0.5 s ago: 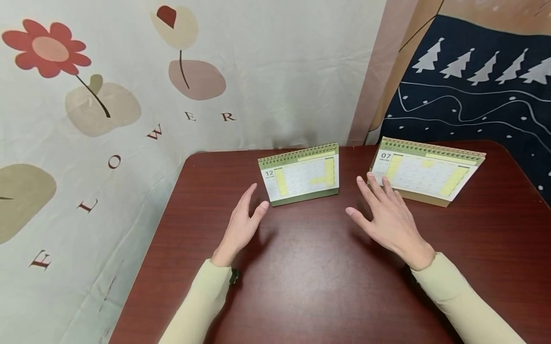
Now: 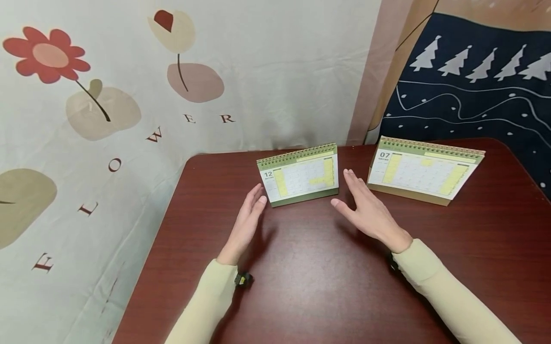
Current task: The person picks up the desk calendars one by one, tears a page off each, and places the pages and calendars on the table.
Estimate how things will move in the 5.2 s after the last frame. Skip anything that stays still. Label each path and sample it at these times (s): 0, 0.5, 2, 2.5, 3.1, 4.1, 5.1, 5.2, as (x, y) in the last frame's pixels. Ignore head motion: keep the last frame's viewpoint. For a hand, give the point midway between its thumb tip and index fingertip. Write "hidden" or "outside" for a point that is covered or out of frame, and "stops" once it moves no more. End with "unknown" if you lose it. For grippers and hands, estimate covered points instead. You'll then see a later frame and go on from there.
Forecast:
desk calendar with green base: (300, 176) (300, 176) (305, 180) (309, 182) (312, 185) (311, 183) (317, 185) (317, 185)
left hand: (255, 190) (255, 188) (257, 192) (265, 202) (268, 202) (274, 208) (278, 209) (278, 209)
right hand: (332, 186) (330, 178) (337, 181) (342, 184) (345, 185) (348, 181) (307, 199) (306, 198)

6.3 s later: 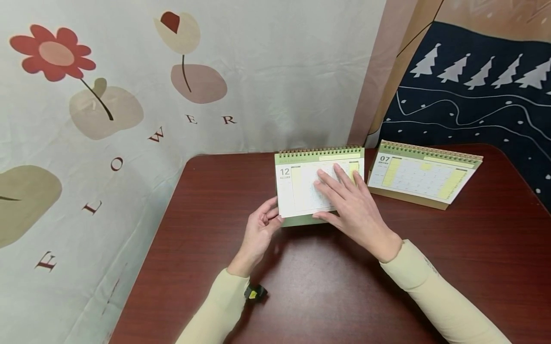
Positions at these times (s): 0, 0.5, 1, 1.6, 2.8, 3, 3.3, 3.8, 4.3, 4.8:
desk calendar with green base: (319, 187) (317, 186) (315, 186) (314, 188) (311, 190) (312, 191) (318, 192) (324, 196) (325, 203) (328, 206)
single calendar page (months 11 and 12): hidden (316, 183) (313, 179) (313, 168) (308, 148) (310, 142) (318, 135) (327, 134) (342, 137) (351, 144)
right hand: (307, 200) (309, 200) (311, 197) (319, 185) (319, 150) (319, 138) (320, 117) (320, 107) (330, 106) (334, 111)

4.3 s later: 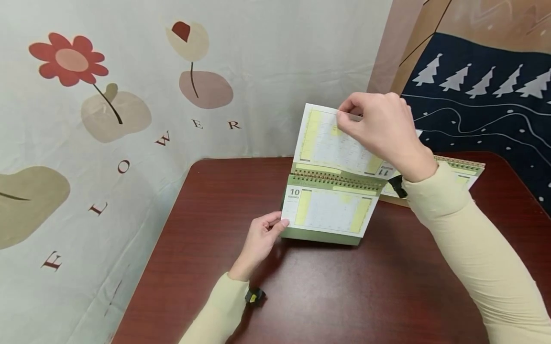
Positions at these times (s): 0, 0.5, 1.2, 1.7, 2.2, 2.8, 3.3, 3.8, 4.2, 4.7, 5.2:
desk calendar with green base: (329, 207) (332, 211) (332, 212) (333, 211) (306, 205) (307, 198) (302, 193) (290, 188) (285, 186) stops
single calendar page (months 11 and 12): (346, 142) (355, 150) (361, 151) (362, 150) (392, 106) (395, 134) (385, 158) (370, 199) (362, 226) (352, 251) (348, 261)
left hand: (284, 220) (283, 219) (281, 219) (283, 218) (263, 219) (266, 211) (264, 208) (255, 205) stops
right hand: (335, 113) (338, 117) (345, 117) (349, 117) (409, 80) (425, 104) (413, 132) (391, 178) (378, 203) (366, 227) (359, 235)

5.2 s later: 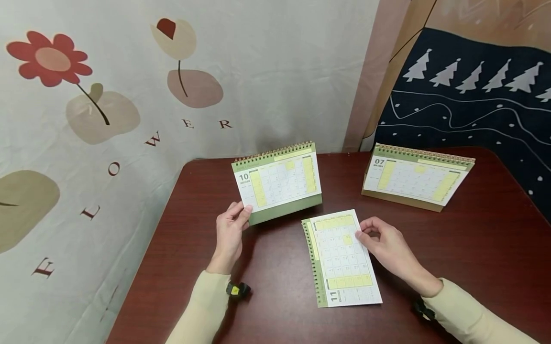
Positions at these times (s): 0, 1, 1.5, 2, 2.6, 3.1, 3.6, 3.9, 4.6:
single calendar page (months 11 and 12): (341, 259) (339, 269) stops
right hand: (352, 233) (352, 245) (360, 229) (360, 222) (365, 218) (374, 216) (374, 217) (375, 216) (403, 202)

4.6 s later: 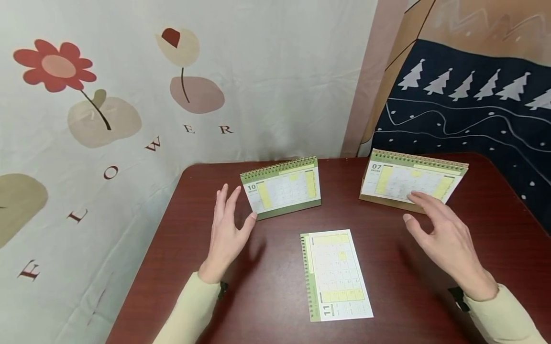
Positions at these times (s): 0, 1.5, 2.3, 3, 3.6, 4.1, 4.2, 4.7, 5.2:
desk calendar with brown base: (413, 182) (413, 182) (413, 182) (414, 183) (413, 185) (413, 190) (413, 190) (405, 190) (403, 188)
left hand: (240, 201) (343, 185) (359, 181) (364, 181) (364, 181) (361, 181) (359, 181) (347, 183) (347, 186)
right hand: (400, 206) (459, 184) (456, 181) (456, 178) (455, 179) (456, 182) (456, 182) (450, 180) (448, 179)

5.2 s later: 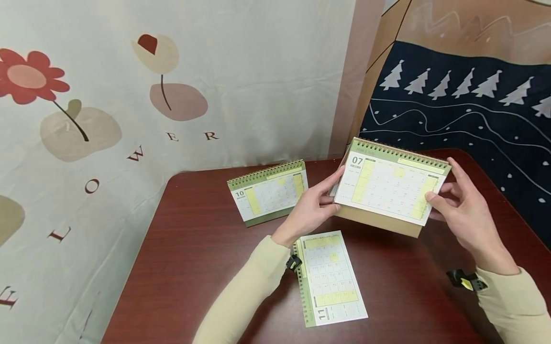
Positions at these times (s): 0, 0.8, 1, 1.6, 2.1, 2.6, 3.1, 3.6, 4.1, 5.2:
desk calendar with brown base: (389, 187) (387, 190) (385, 188) (377, 183) (374, 181) (376, 183) stops
left hand: (336, 187) (335, 201) (333, 200) stops
right hand: (432, 176) (430, 172) (429, 172) (398, 187) (357, 199) (347, 200) stops

